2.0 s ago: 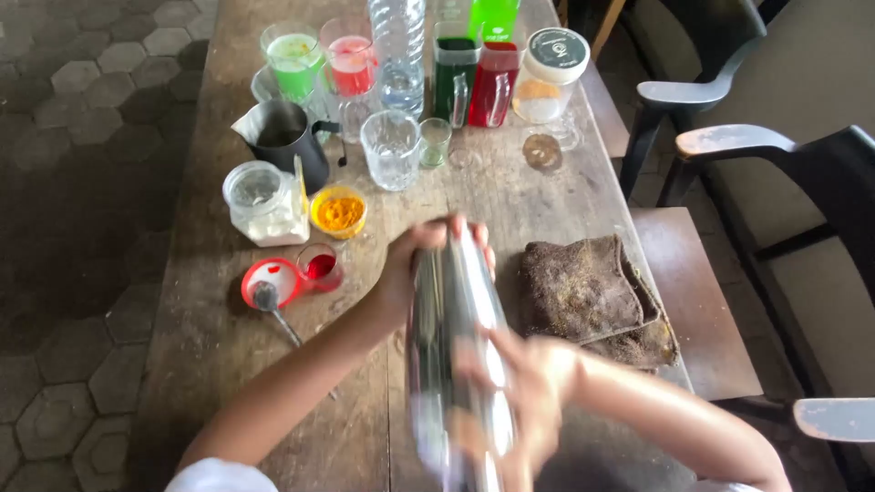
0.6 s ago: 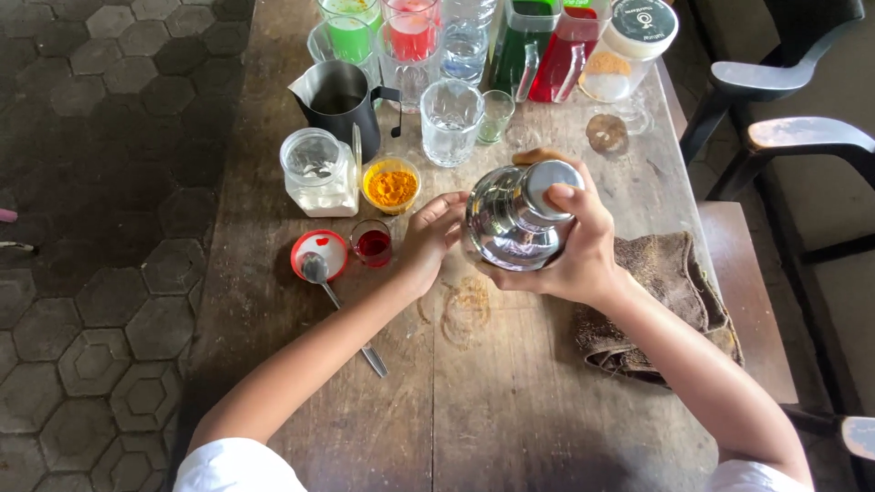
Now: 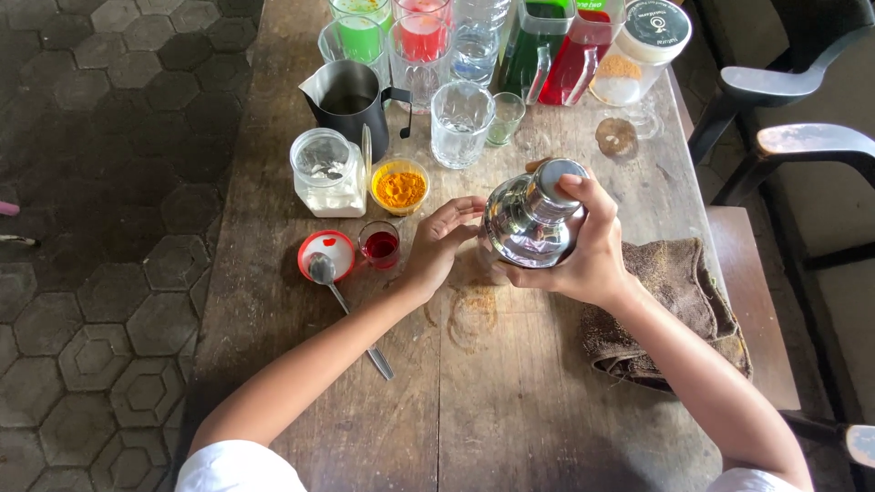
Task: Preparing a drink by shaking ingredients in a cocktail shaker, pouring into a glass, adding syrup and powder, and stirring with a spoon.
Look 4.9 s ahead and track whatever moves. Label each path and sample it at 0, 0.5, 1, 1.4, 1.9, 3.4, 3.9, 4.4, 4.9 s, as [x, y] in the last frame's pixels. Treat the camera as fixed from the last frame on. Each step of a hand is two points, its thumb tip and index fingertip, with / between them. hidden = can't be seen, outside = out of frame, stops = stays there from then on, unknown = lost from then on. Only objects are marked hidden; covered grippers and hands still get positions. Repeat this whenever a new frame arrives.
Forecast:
steel cocktail shaker cup: [517, 239] [521, 235] [519, 247] [518, 252] [516, 256] stops
domed steel shaker lid: [537, 212] [541, 213] [544, 214] [549, 220] [548, 222] stops
left hand: [479, 227]/[487, 198] [491, 273]/[500, 210] [536, 296]/[512, 191] [545, 295]/[509, 186] [540, 299]/[509, 192] [534, 300]/[513, 191] [540, 304]/[518, 196] [532, 304]/[520, 202] [521, 304]/[528, 209]
right hand: [503, 263]/[569, 183] [500, 260]/[569, 177] [548, 270]/[595, 170] [509, 239]/[522, 180] [511, 222]/[532, 190] [505, 232]/[520, 199] [512, 231]/[528, 204] [521, 229]/[537, 203] [519, 236]/[529, 206]

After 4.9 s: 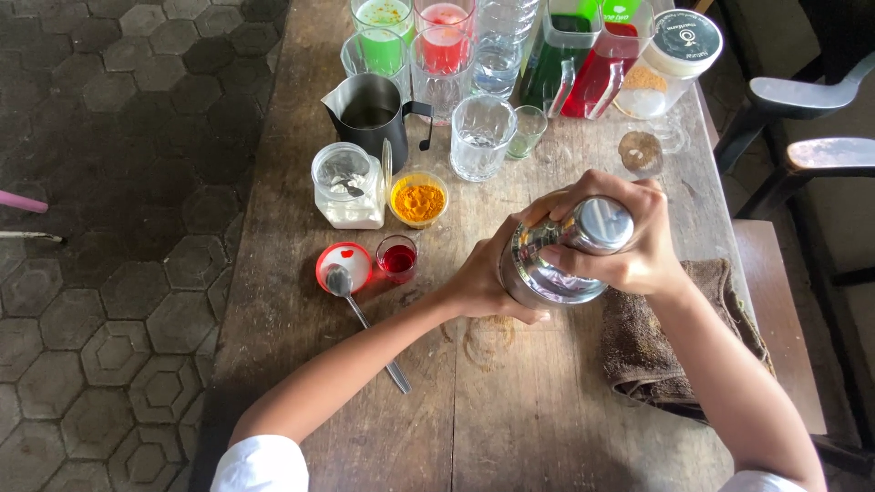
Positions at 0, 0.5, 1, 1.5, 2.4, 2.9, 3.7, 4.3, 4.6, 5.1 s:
steel cocktail shaker cup: [535, 276] [530, 297] [538, 307] [530, 300] [529, 302] [529, 302] [531, 298] [533, 304] [532, 306] [538, 301]
domed steel shaker lid: [574, 247] [568, 284] [568, 292] [556, 278] [555, 282] [555, 285] [569, 271] [576, 266] [575, 270] [578, 252]
left hand: [538, 321]/[547, 224] [532, 341]/[551, 245] [567, 347]/[541, 238] [559, 339]/[541, 238] [548, 342]/[540, 241] [550, 350]/[538, 245] [555, 353]/[537, 242] [563, 342]/[537, 232] [565, 343]/[537, 224] [559, 352]/[521, 223]
right hand: [540, 256]/[551, 225] [540, 331]/[573, 225] [550, 273]/[561, 260] [536, 260]/[541, 248] [536, 257]/[545, 254] [536, 258]/[547, 257] [549, 246]/[554, 233] [567, 218]/[568, 210] [557, 229]/[560, 214] [578, 205]/[577, 199]

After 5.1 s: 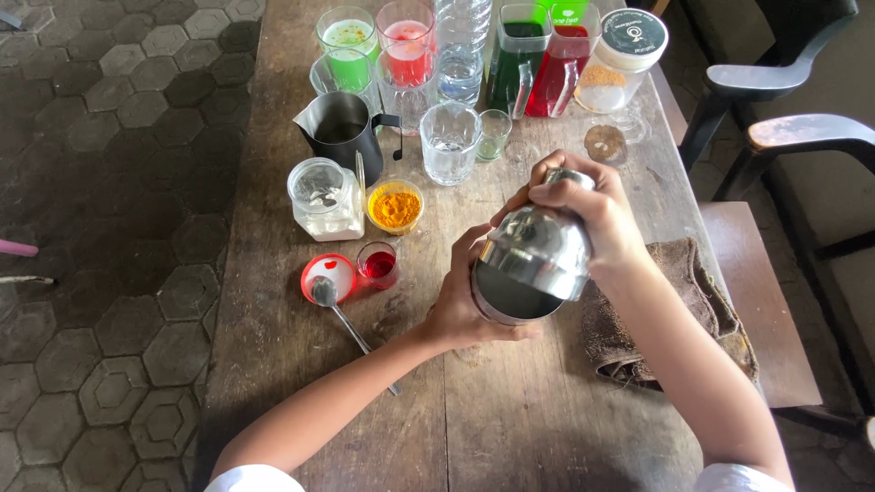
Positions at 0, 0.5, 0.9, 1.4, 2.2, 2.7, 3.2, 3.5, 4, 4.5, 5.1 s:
domed steel shaker lid: [543, 239] [556, 232] [537, 270] [536, 263] [673, 187] [697, 169] [686, 185] stops
left hand: [538, 339]/[492, 219] [530, 341]/[482, 223] [534, 339]/[485, 222] [528, 338]/[482, 221] [529, 335]/[471, 227] [531, 333]/[475, 232] [529, 333]/[475, 232] [528, 332]/[475, 232] [528, 331]/[475, 230] [529, 329]/[476, 230] [519, 335]/[459, 229]
right hand: [538, 195]/[537, 190] [547, 176]/[543, 180] [509, 245]/[516, 224] [506, 235]/[515, 215] [714, 153]/[702, 166] [702, 155]/[741, 134] [684, 166]/[728, 152] [683, 170]/[724, 152] [682, 171]/[729, 146] [697, 174]/[735, 150] [675, 192]/[720, 161]

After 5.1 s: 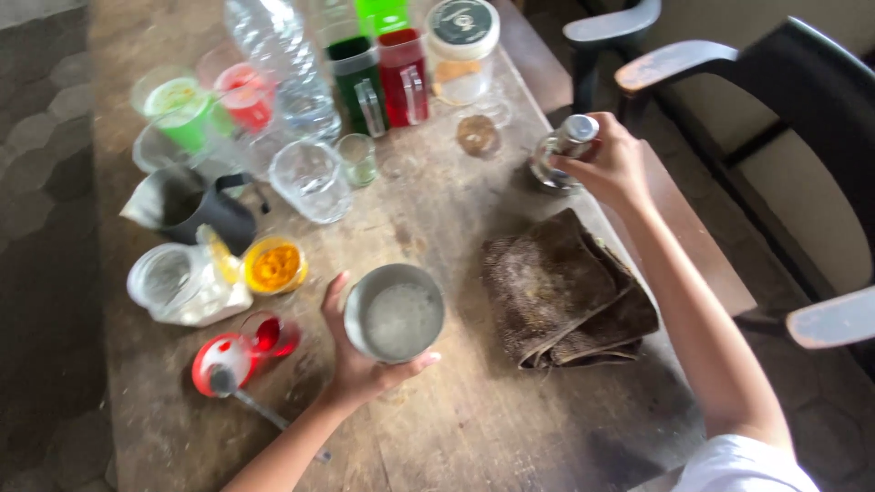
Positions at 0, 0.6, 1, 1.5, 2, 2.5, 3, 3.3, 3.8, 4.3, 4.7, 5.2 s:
steel cocktail shaker cup: [394, 314] [392, 315] [397, 310] [401, 307] [398, 310] [397, 316] [397, 311] [407, 312] stops
brown towel: [566, 290] [566, 290] [537, 320] [484, 339] [481, 307] [469, 286] [480, 288] [475, 283] stops
left hand: [429, 361]/[335, 274] [428, 365]/[333, 278] [428, 355]/[334, 269] [421, 354]/[373, 268] [414, 359]/[381, 273] [403, 374]/[401, 269] [436, 346]/[368, 293] [431, 360]/[394, 285] [425, 370]/[385, 281] [424, 360]/[373, 273] [415, 368]/[379, 281] [434, 359]/[372, 275]
right hand: [549, 165]/[580, 124] [498, 304]/[524, 224] [519, 333]/[535, 275] [467, 369]/[449, 356] [480, 312]/[468, 290] [471, 300]/[453, 271] [467, 305]/[458, 270] [475, 299]/[454, 263] [478, 291]/[454, 253] [480, 293]/[457, 256] [479, 295]/[457, 254] [481, 296]/[458, 261]

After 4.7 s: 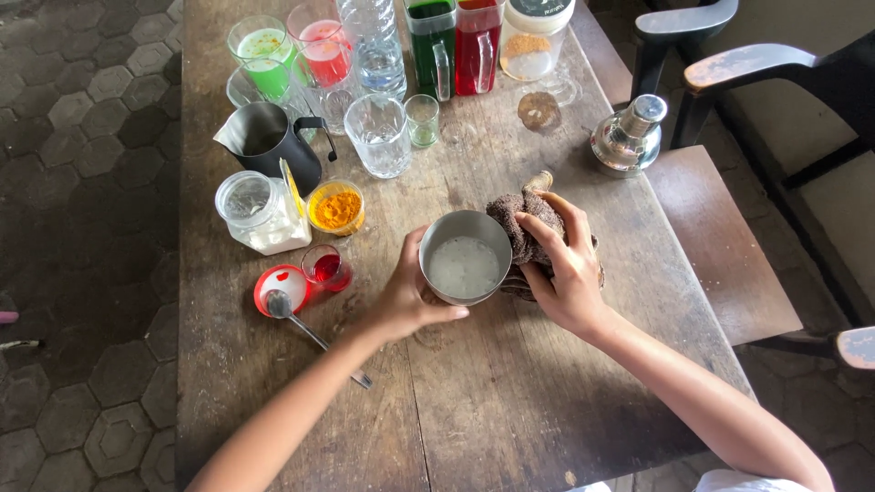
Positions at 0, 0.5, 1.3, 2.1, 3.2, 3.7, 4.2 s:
steel cocktail shaker cup: [465, 258] [468, 262] [474, 267] [481, 266] [466, 263] stops
brown towel: [537, 236] [534, 238] [610, 271] [557, 260] stops
clear cut-glass tumbler with ice: [379, 135] [379, 135] [379, 135] [379, 135] [379, 135] [381, 146] [411, 159]
left hand: [459, 321]/[434, 236] [479, 313]/[429, 228] [457, 326]/[446, 232] [416, 277]/[405, 222] [384, 255]/[372, 214] [387, 256]/[379, 219] [393, 264]/[386, 228]
right hand: [530, 259]/[519, 212] [532, 261]/[519, 218] [569, 254]/[546, 205] [464, 325]/[500, 208] [398, 177]/[398, 83] [381, 179]/[370, 83] [426, 195]/[414, 98]

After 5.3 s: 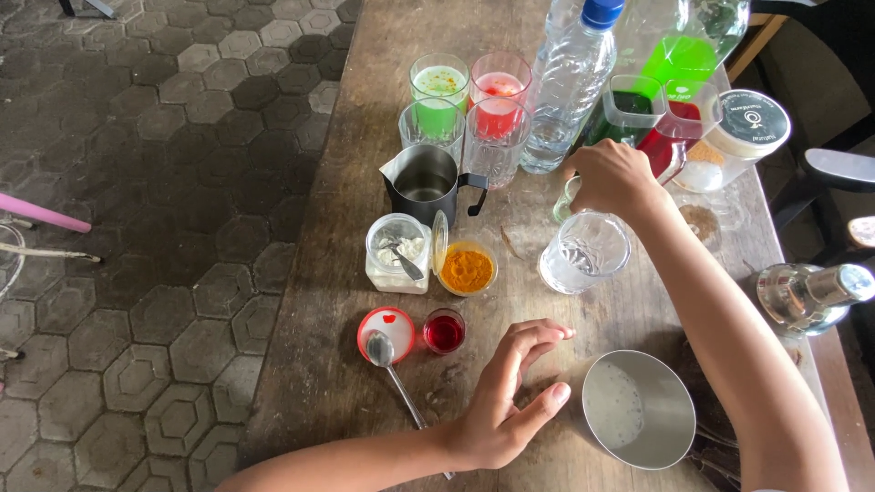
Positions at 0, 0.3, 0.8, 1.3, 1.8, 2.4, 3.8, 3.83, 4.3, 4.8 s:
steel cocktail shaker cup: [634, 409] [634, 409] [634, 409] [634, 409] [634, 409] [634, 409] [627, 397] [628, 396] [709, 414] [696, 395]
clear cut-glass tumbler with ice: [584, 251] [584, 251] [584, 251] [584, 251] [584, 251] [591, 264] [638, 255] stops
empty clear cut-glass tumbler: [495, 146] [495, 146] [494, 148] [511, 174] [520, 205] [529, 217] [547, 292] [548, 294] [548, 348] [572, 403]
left hand: [560, 385]/[562, 342] [560, 386]/[562, 343] [559, 385]/[560, 341] [561, 385]/[561, 341] [562, 387]/[563, 341] [525, 295]/[540, 251] [518, 330]/[553, 288] [518, 332]/[553, 290] [520, 388]/[551, 349] [562, 454]/[542, 407]
right hand: [575, 212]/[563, 177] [558, 206]/[562, 169] [521, 153]/[510, 149] [528, 181]/[524, 184] [535, 223]/[530, 218] [554, 300]/[587, 177] [565, 441]/[664, 337] [568, 440]/[651, 347] [620, 444]/[672, 395] [635, 418]/[754, 360]

